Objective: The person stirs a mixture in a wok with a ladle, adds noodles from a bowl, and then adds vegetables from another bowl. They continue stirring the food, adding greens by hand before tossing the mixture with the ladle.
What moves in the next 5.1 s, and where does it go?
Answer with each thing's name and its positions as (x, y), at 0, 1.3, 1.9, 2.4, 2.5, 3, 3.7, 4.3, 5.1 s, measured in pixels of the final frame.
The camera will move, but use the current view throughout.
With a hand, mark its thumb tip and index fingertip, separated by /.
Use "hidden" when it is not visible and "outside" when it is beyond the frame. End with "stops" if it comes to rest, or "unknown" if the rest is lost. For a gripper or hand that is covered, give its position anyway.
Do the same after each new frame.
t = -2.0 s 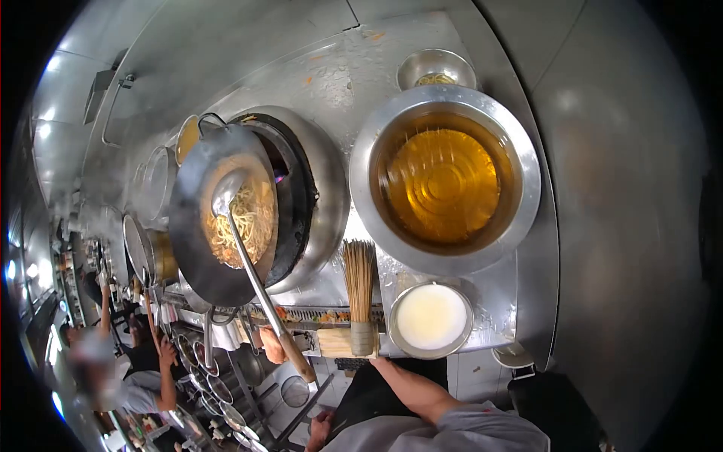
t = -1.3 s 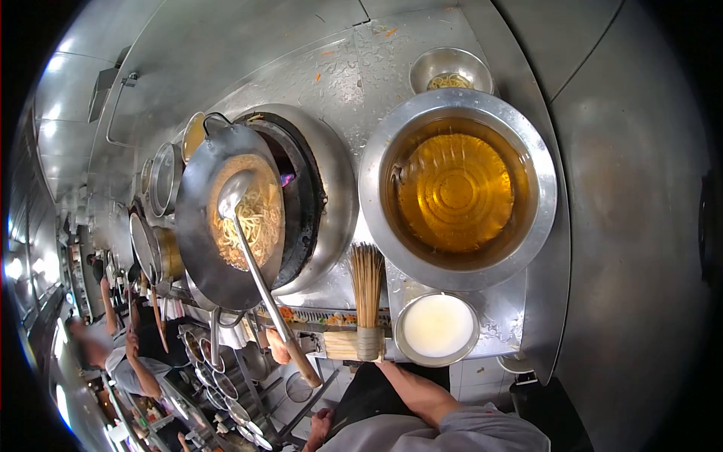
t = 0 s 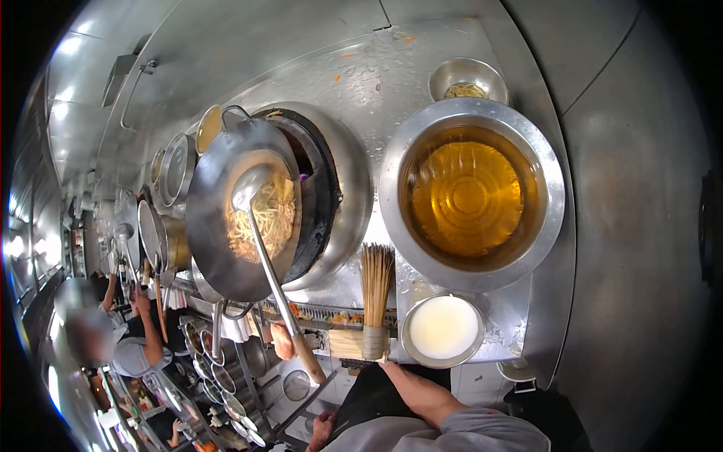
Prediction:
long metal ladle with wooden handle: (271, 277) (271, 277) (260, 289) (254, 293) (253, 286) (275, 262) (275, 269) stops
left hand: (334, 413)/(334, 413) (316, 413)/(319, 413) (320, 414)/(322, 413) (330, 414)/(331, 414) (325, 408)/(328, 408) (341, 401)/(341, 399) (353, 400)/(349, 395) (356, 405)/(356, 399) (321, 435)/(320, 431)
right hand: (366, 330)/(376, 322) (338, 414)/(344, 414) (269, 364)/(272, 351) (258, 364)/(256, 344) (262, 354)/(254, 335) (300, 337)/(304, 318) (435, 383)/(439, 383) (454, 379)/(462, 378) (412, 422)/(423, 420)

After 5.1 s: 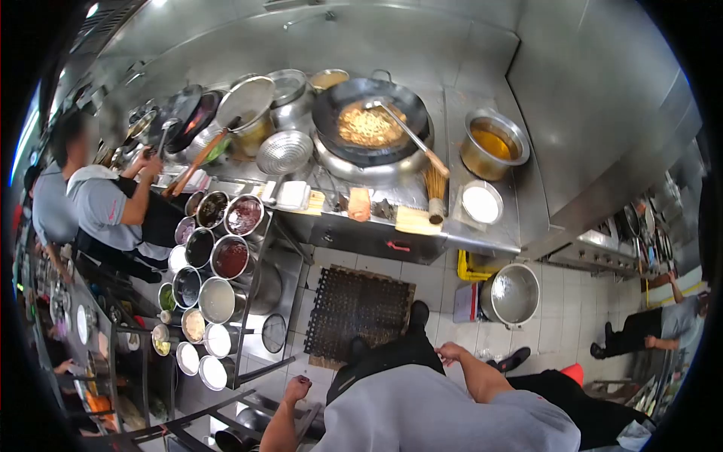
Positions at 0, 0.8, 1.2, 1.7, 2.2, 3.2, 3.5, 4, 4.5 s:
left hand: (311, 381)/(308, 380) (324, 380)/(320, 378) (319, 379)/(318, 378) (320, 382)/(319, 382) (319, 380)/(318, 379) (325, 380)/(323, 380) (330, 378)/(328, 378) (322, 382)/(321, 382) (327, 377)/(326, 376)

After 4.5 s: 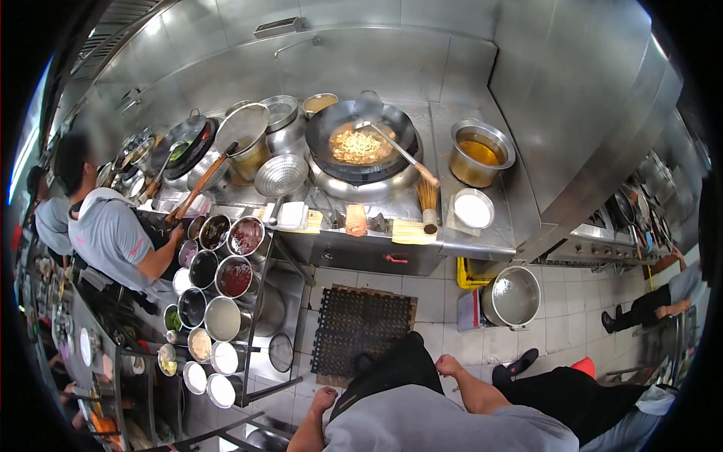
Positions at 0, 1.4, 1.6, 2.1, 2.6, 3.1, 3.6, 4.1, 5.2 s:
left hand: (336, 391)/(335, 391) (367, 352)/(359, 354) (370, 337)/(363, 338) (384, 334)/(380, 333) (382, 319)/(378, 319) (428, 336)/(427, 341) (451, 339)/(452, 342) (444, 344)/(443, 347) (312, 374)/(308, 371)
right hand: (438, 364)/(438, 368) (448, 358)/(448, 361) (460, 363)/(461, 369) (552, 359)/(549, 359) (607, 387)/(598, 383) (463, 401)/(463, 403) (479, 356)/(477, 356) (467, 378)/(469, 381) (416, 332)/(420, 335)

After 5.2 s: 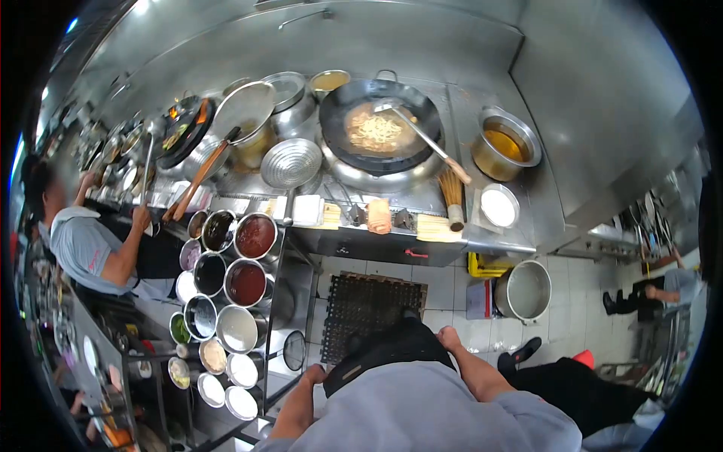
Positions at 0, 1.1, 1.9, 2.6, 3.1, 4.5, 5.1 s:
left hand: (330, 374)/(325, 370) (392, 342)/(389, 342) (347, 393)/(347, 393) (379, 326)/(376, 328) (391, 331)/(387, 333) (366, 372)/(365, 373) (361, 377)/(360, 378)
right hand: (436, 331)/(440, 332) (465, 336)/(469, 337) (434, 316)/(435, 317) (456, 298)/(455, 300) (460, 291)/(461, 295) (454, 322)/(454, 326) (454, 330)/(454, 334)

